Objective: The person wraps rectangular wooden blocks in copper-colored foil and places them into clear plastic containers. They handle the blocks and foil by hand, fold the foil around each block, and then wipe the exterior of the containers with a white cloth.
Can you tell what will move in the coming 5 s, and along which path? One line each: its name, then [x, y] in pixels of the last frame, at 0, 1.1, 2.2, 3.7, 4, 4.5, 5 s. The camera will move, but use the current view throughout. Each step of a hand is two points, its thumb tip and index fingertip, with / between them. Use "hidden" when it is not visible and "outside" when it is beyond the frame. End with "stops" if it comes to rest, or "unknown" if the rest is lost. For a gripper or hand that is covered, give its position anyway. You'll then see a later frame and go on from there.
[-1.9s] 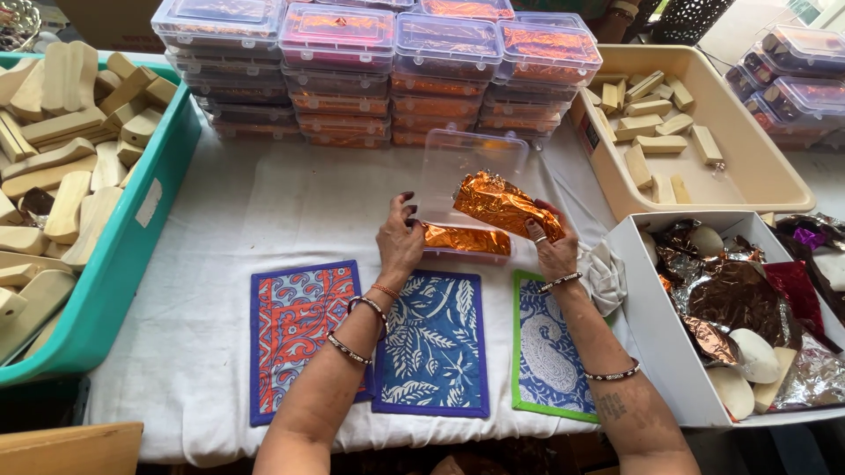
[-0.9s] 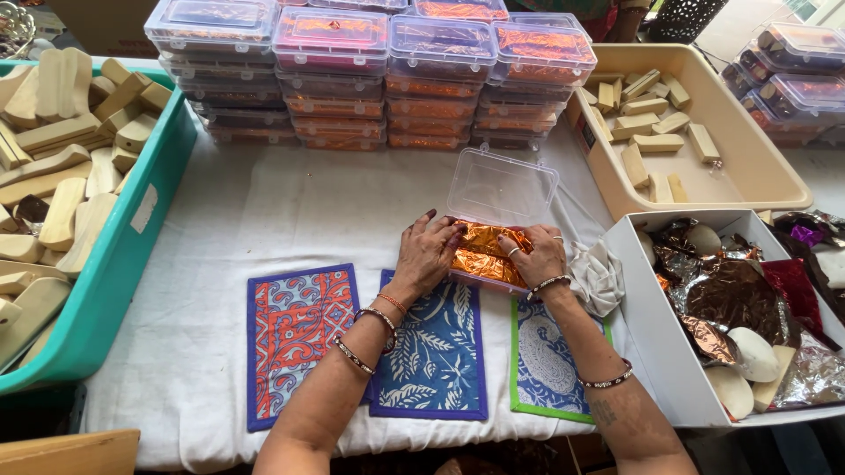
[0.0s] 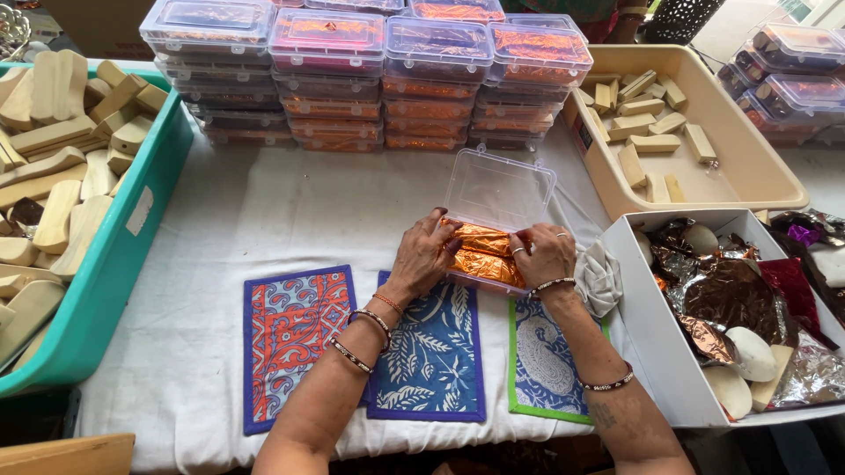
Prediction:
clear plastic container with hinged lid: [485, 257] [480, 256] [473, 246] [449, 221] [444, 225] [445, 222] [456, 218]
copper foil-wrapped block: [486, 241] [480, 240] [474, 233] [443, 210] [440, 212] [439, 210] [457, 207]
copper foil-wrapped block: [483, 267] [478, 265] [472, 253] [453, 233] [443, 240] [443, 237] [476, 229]
white cloth: [597, 278] [597, 278] [597, 278] [569, 254] [466, 240] [466, 226] [419, 244]
left hand: [458, 240]/[457, 223] [442, 225]/[446, 229] [433, 235]/[430, 208] [419, 213]/[402, 200] [423, 217]/[405, 201] [425, 217]/[405, 201] [420, 222]/[408, 198]
right hand: [513, 236]/[520, 237] [516, 228]/[525, 236] [511, 237]/[524, 213] [548, 215]/[556, 219] [479, 181]/[477, 181] [471, 210]/[473, 185] [420, 239]/[422, 204]

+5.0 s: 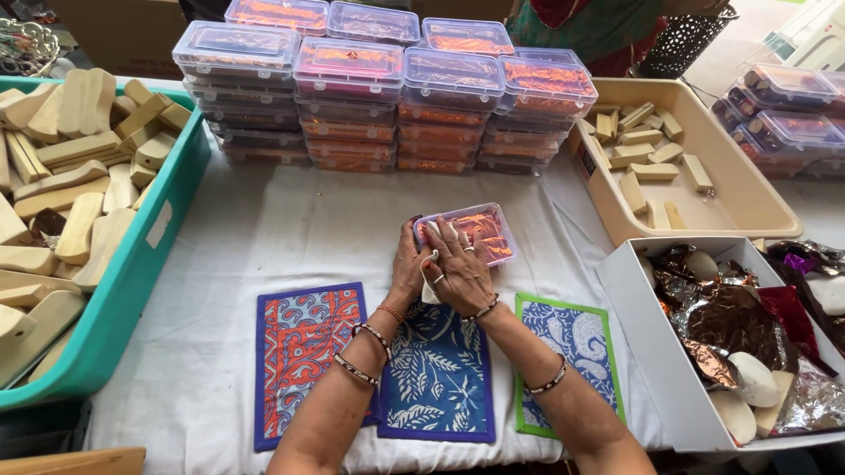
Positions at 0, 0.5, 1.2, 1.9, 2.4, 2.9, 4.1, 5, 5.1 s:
clear plastic container with hinged lid: [465, 237] [460, 239] [458, 241] [462, 241] [467, 248] [444, 230] [474, 252] [437, 258] [439, 258]
copper foil-wrapped block: [466, 227] [457, 227] [454, 230] [453, 231] [466, 235] [440, 219] [463, 247] [427, 266] [428, 266]
copper foil-wrapped block: [485, 249] [463, 252] [460, 254] [455, 258] [470, 261] [449, 243] [488, 257] [450, 250] [452, 251]
white cloth: [432, 263] [501, 240] [489, 242] [465, 247] [519, 234] [504, 234] [518, 222] [466, 233] [476, 229]
left hand: [430, 241]/[418, 217] [434, 236]/[420, 218] [440, 239]/[421, 219] [440, 242]/[426, 218] [435, 240]/[430, 215] [403, 226]/[401, 211] [454, 257]/[443, 229] [406, 224]/[395, 205] [405, 224]/[404, 214]
right hand: [430, 258]/[433, 224] [490, 242]/[507, 202] [475, 240]/[487, 205] [458, 243]/[465, 207] [522, 219]/[507, 210] [508, 223]/[490, 211] [518, 216]/[500, 213] [465, 237]/[457, 238] [473, 233]/[466, 237]

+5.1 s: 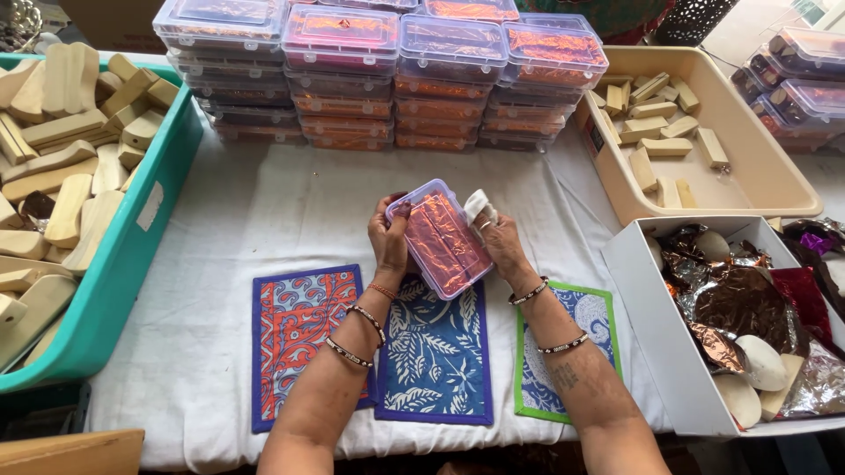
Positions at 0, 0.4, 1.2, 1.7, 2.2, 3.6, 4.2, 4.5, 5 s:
clear plastic container with hinged lid: [441, 239] [423, 212] [470, 226] [467, 224] [460, 219] [457, 217] [431, 202] [464, 215] [461, 214]
copper foil-wrapped block: [429, 247] [418, 224] [480, 239] [469, 236] [473, 230] [460, 229] [436, 213] [474, 220] [475, 210]
copper foil-wrapped block: [454, 232] [430, 200] [476, 211] [466, 210] [463, 204] [456, 202] [427, 188] [453, 201] [445, 214]
white cloth: [479, 208] [475, 209] [430, 225] [510, 202] [430, 221] [514, 191] [493, 207] [523, 198] [506, 194]
left hand: [405, 204]/[404, 194] [376, 198]/[374, 191] [429, 216]/[422, 188] [440, 222]/[424, 189] [424, 214]/[410, 187] [418, 212]/[409, 181] [397, 206]/[380, 182] [416, 210]/[418, 202] [445, 227]/[417, 194]
right hand: [476, 213]/[469, 218] [485, 204]/[477, 202] [429, 239]/[434, 206] [509, 202]/[520, 183] [427, 238]/[436, 203] [515, 197]/[492, 192] [501, 199]/[480, 193] [520, 194]/[506, 189] [509, 199]/[488, 194]

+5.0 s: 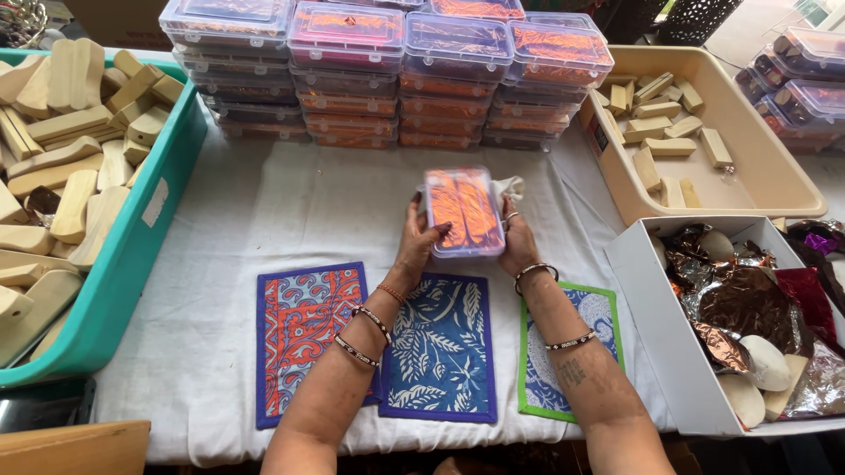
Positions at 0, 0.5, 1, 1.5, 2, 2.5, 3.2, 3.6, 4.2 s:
clear plastic container with hinged lid: [463, 212] [446, 201] [474, 226] [464, 213] [468, 219] [453, 208] [461, 218] [435, 203] [459, 215]
copper foil-wrapped block: [478, 208] [456, 190] [474, 213] [466, 200] [465, 205] [449, 195] [460, 204] [429, 190] [450, 203]
copper foil-wrapped block: [448, 212] [434, 210] [473, 241] [484, 224] [469, 233] [457, 221] [464, 232] [442, 214] [450, 232]
white cloth: [508, 193] [505, 201] [539, 191] [434, 224] [517, 200] [507, 211] [519, 198] [501, 205] [469, 211]
left hand: [447, 225]/[420, 192] [401, 199]/[394, 189] [442, 219]/[429, 196] [442, 227]/[409, 193] [438, 214]/[418, 187] [412, 206]/[402, 187] [421, 210]/[413, 189] [408, 204]/[381, 188] [433, 212]/[410, 188]
right hand: [512, 198]/[491, 193] [492, 210]/[487, 201] [524, 194]/[521, 192] [434, 236]/[431, 204] [520, 197]/[514, 190] [518, 198]/[493, 195] [519, 203]/[501, 195] [501, 201]/[499, 193] [466, 215]/[472, 187]

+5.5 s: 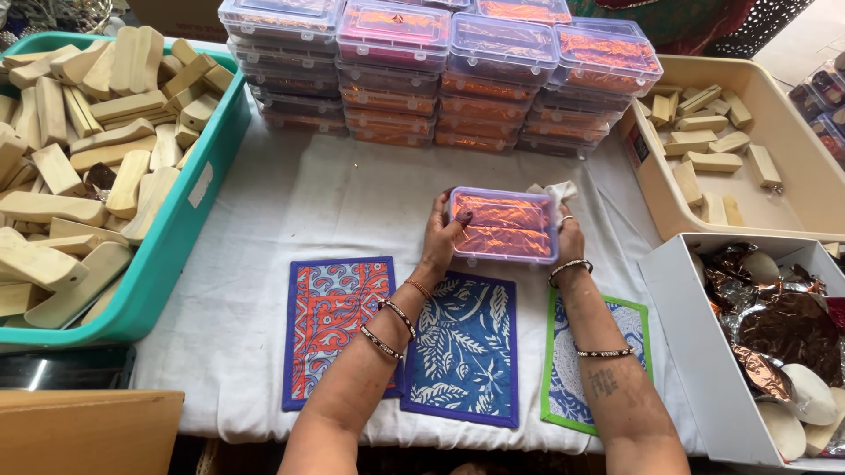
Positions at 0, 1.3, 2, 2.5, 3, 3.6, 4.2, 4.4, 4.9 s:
clear plastic container with hinged lid: [503, 226] [474, 201] [486, 204] [467, 185] [507, 231] [500, 224] [502, 222] [506, 231] [472, 200]
copper foil-wrapped block: [503, 212] [469, 188] [471, 202] [454, 190] [506, 246] [515, 238] [503, 235] [506, 244] [478, 211]
copper foil-wrapped block: [502, 241] [479, 213] [501, 207] [481, 180] [508, 217] [510, 211] [502, 209] [508, 218] [467, 185]
white cloth: [557, 198] [528, 222] [529, 209] [519, 220] [572, 196] [468, 223] [560, 200] [557, 198] [530, 221]
left hand: [467, 211]/[457, 190] [435, 201]/[423, 188] [461, 215]/[456, 190] [461, 209]/[417, 186] [483, 224]/[459, 186] [470, 219]/[452, 193] [473, 218]/[457, 188] [474, 220]/[464, 191] [439, 202]/[422, 182]
right hand: [561, 203]/[548, 193] [541, 206]/[515, 197] [526, 214]/[504, 207] [505, 213]/[495, 204] [561, 199]/[554, 191] [460, 239]/[458, 210] [553, 198]/[542, 196] [563, 198]/[541, 191] [538, 206]/[518, 197]

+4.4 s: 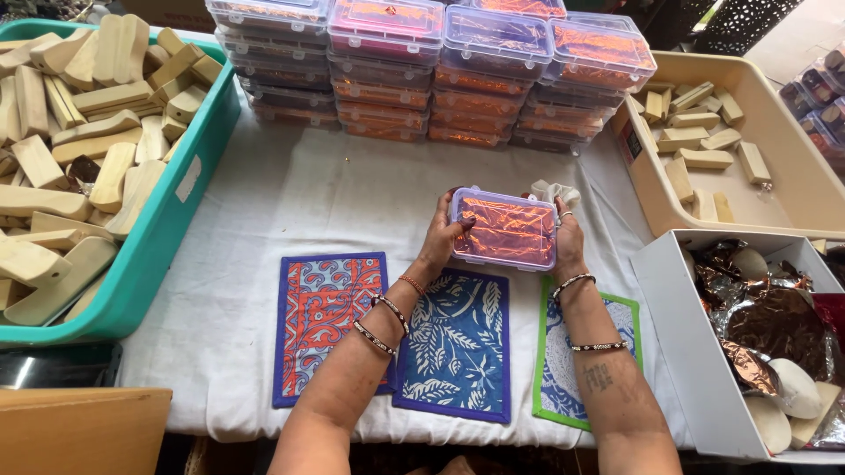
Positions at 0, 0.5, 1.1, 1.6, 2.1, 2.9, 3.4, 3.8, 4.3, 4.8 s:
clear plastic container with hinged lid: [503, 230] [470, 198] [490, 217] [495, 219] [497, 211] [496, 223] [489, 212] [488, 212] [487, 205] [483, 197]
copper foil-wrapped block: [503, 243] [475, 209] [493, 230] [504, 230] [510, 215] [503, 212] [489, 198] [484, 198] [484, 190] [482, 182]
copper foil-wrapped block: [506, 216] [465, 183] [489, 202] [488, 207] [483, 205] [488, 235] [490, 226] [476, 226] [489, 218] [484, 210]
white cloth: [554, 197] [527, 220] [552, 202] [554, 206] [545, 212] [548, 200] [553, 196] [486, 213] [557, 208] [530, 230]
left hand: [471, 218]/[462, 189] [436, 200]/[419, 179] [455, 210]/[444, 185] [456, 208]/[451, 201] [475, 229]/[460, 194] [455, 201]/[443, 181] [466, 212]/[445, 190] [459, 211]/[439, 191] [451, 202]/[435, 186] [442, 204]/[427, 190]
right hand: [561, 197]/[538, 190] [536, 204]/[515, 196] [553, 199]/[525, 194] [547, 200]/[535, 193] [548, 204]/[523, 198] [540, 207]/[534, 199] [532, 203]/[547, 192] [482, 219]/[483, 189] [563, 204]/[561, 194] [532, 208]/[524, 199]

